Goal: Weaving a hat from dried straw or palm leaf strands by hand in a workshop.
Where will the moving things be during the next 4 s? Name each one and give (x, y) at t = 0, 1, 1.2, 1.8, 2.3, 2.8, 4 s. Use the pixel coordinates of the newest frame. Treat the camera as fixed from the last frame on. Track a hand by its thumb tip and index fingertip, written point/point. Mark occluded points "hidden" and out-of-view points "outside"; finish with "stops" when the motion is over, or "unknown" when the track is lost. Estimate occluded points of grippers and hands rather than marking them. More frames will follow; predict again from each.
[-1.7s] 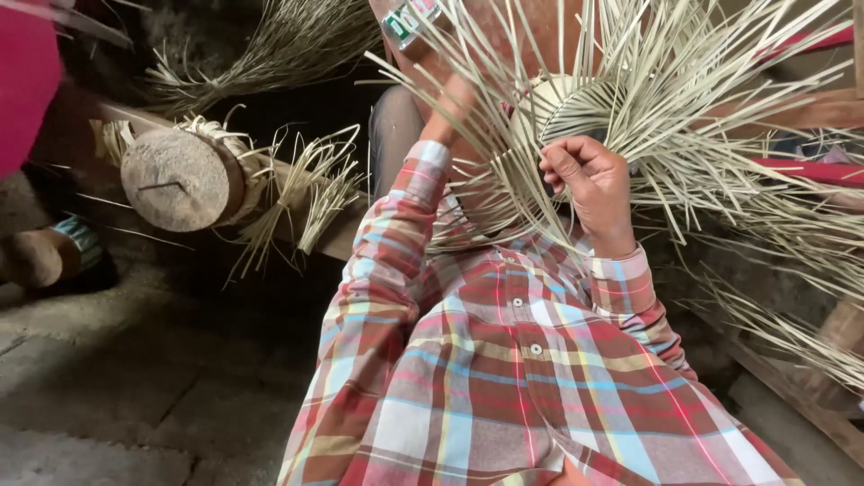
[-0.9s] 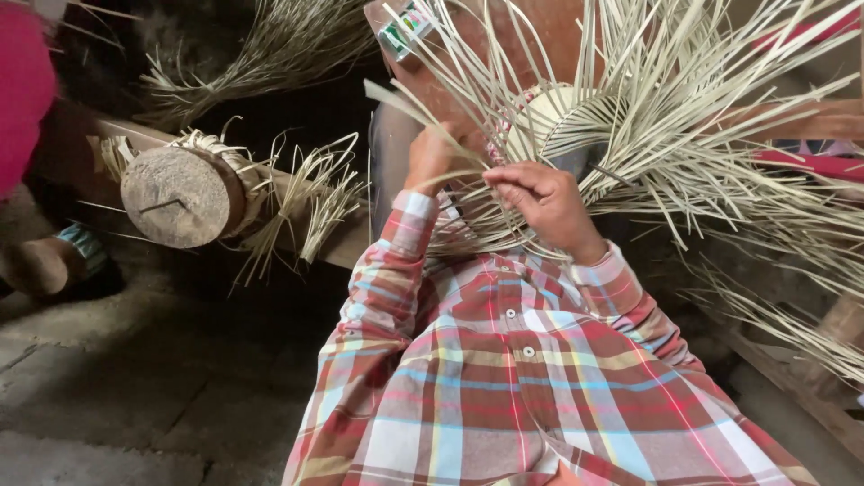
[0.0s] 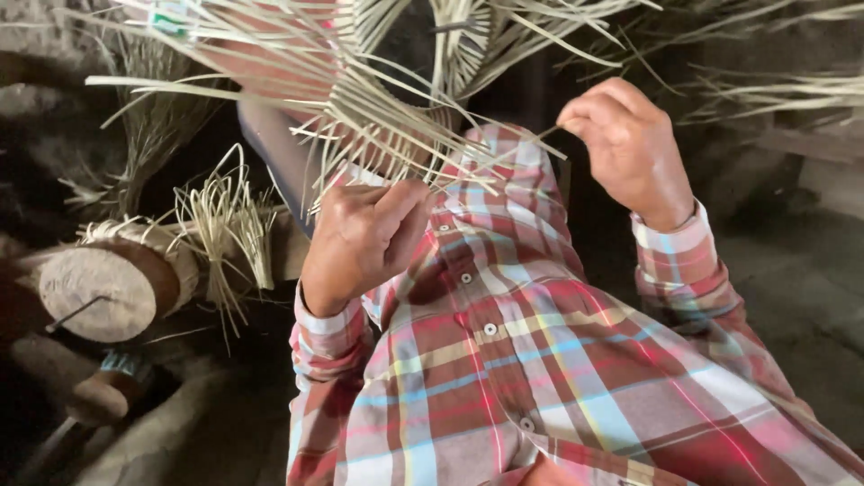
partly woven straw hat: (412, 40) (412, 40) (412, 40) (389, 4) outside (212, 162) (211, 133)
single straw strand: (520, 146) (708, 47) (566, 95) (147, 239) hidden hidden hidden
left hand: (416, 201)/(420, 206) (185, 270)/(177, 265) (233, 302)/(204, 297) (193, 300)/(198, 293) (220, 88)/(222, 87) (222, 213)/(233, 204) (296, 219)/(290, 213)
right hand: (570, 120)/(566, 124) (676, 99)/(682, 96) (517, 81)/(508, 85) (277, 138)/(284, 126) (266, 45)/(266, 10) (179, 260)/(155, 254) (310, 146)/(319, 157)

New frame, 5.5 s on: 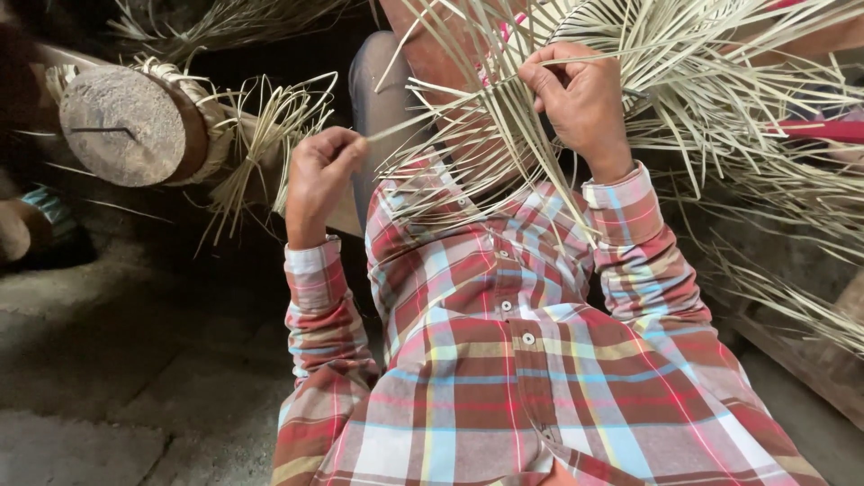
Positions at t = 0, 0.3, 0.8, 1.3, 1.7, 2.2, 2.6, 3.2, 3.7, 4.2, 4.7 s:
partly woven straw hat: (587, 54) (570, 53) (567, 49) (572, 47) (574, 44) (580, 47) (578, 47) (571, 54) (574, 52) (585, 48) (587, 44)
left hand: (360, 143)/(364, 147) (362, 106)/(365, 83) (479, 92)/(471, 81) (476, 96)/(473, 90) (476, 98)/(472, 93) (476, 99)/(475, 93) (479, 102)/(478, 98) (474, 102)/(469, 111) (472, 106)/(469, 108) (480, 98)/(485, 92) (482, 97)/(478, 75)
right hand: (521, 72)/(521, 76) (514, 68)/(516, 73) (510, 69)/(516, 72) (515, 67)/(519, 79) (503, 101)/(519, 92) (504, 93)/(506, 76) (497, 97)/(490, 78) (482, 87)/(489, 80) (485, 85)/(494, 81) stops

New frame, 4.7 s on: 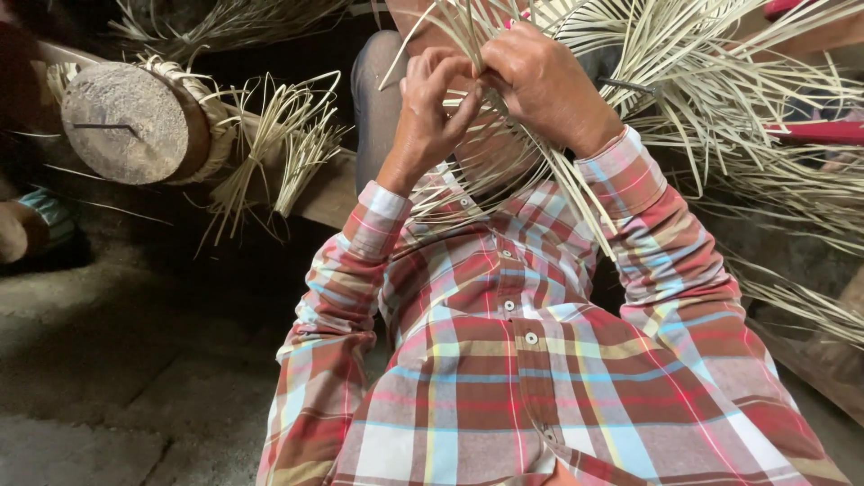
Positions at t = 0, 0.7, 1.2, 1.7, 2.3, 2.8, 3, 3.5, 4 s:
partly woven straw hat: (583, 40) (578, 42) (576, 53) (487, 85) stops
small tied bundle of straw: (275, 140) (275, 140) (275, 140) (275, 140) (275, 140) (270, 152) (270, 166) (271, 166) (268, 157)
single straw strand: hidden hidden hidden hidden hidden hidden hidden (342, 129) (400, 46)
long thin straw strand: hidden hidden (409, 132) (318, 187) (300, 183) stops
left hand: (479, 95)/(475, 73) (476, 96)/(475, 97) (428, 133)/(433, 122) (337, 225)/(342, 227) (309, 194)/(308, 194) (267, 156)/(265, 147) (276, 169)/(269, 161) (279, 175)/(271, 162) (271, 154)/(268, 145)
right hand: (482, 78)/(491, 73) (513, 111)/(499, 106) (478, 78)/(480, 81) (473, 27)/outside (400, 190)/(394, 183) (399, 170)/(393, 152) (392, 107)/(360, 72) (374, 127)/(366, 121) outside

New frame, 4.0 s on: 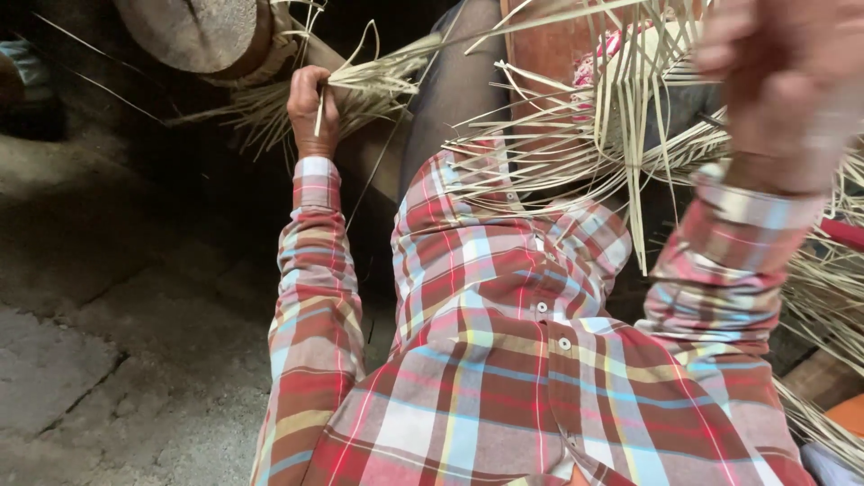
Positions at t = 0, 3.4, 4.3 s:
partly woven straw hat: (668, 74) (690, 89) (708, 95)
single straw strand: (540, 22) (759, 118) (669, 87)
left hand: (328, 90)/(330, 79) (594, 98)/(582, 102) (602, 123)/(607, 120)

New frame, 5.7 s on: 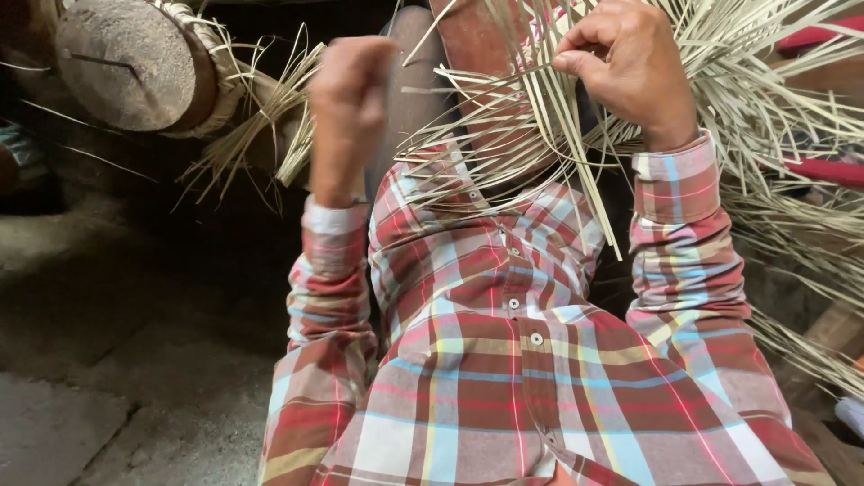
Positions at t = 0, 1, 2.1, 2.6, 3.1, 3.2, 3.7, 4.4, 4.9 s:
partly woven straw hat: (607, 54) (610, 63) (621, 55) (629, 52) (631, 53) (631, 52) (622, 43) stops
single straw strand: (493, 82) (493, 91) (589, 90) hidden hidden hidden hidden hidden hidden
left hand: (379, 75)/(395, 52) (433, 124)/(434, 129) (516, 82)/(518, 83) (519, 85)/(519, 84) (503, 89)/(514, 79) (511, 84)/(520, 80) (526, 77)/(528, 73) (531, 70)/(528, 77) (529, 62)/(517, 91)
right hand: (564, 59)/(561, 54) (556, 60)/(557, 52) (628, 55)/(629, 31) (530, 70)/(539, 60) (537, 69)/(546, 66) (537, 68)/(547, 65) (543, 91)/(539, 77) (546, 91)/(556, 86) (541, 97)/(546, 82)

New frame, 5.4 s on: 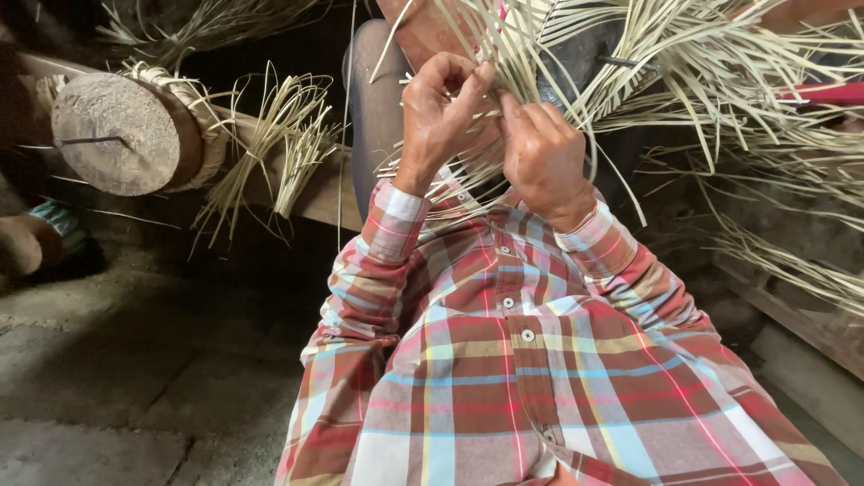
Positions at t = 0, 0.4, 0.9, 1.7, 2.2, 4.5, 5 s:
long thin straw strand: (346, 115) (346, 115) (346, 115) (346, 115) (346, 115) (346, 149) (355, 156)
left hand: (488, 73)/(479, 85) (480, 69)/(473, 90) (484, 70)/(471, 89) (485, 76)/(477, 82) (479, 78)/(469, 85) (321, 240)/(325, 242) (324, 261)/(323, 261)
right hand: (510, 121)/(504, 89) (538, 174)/(536, 164) (556, 221)/(550, 216) (549, 230)/(551, 226) (524, 139)/(510, 127) unknown

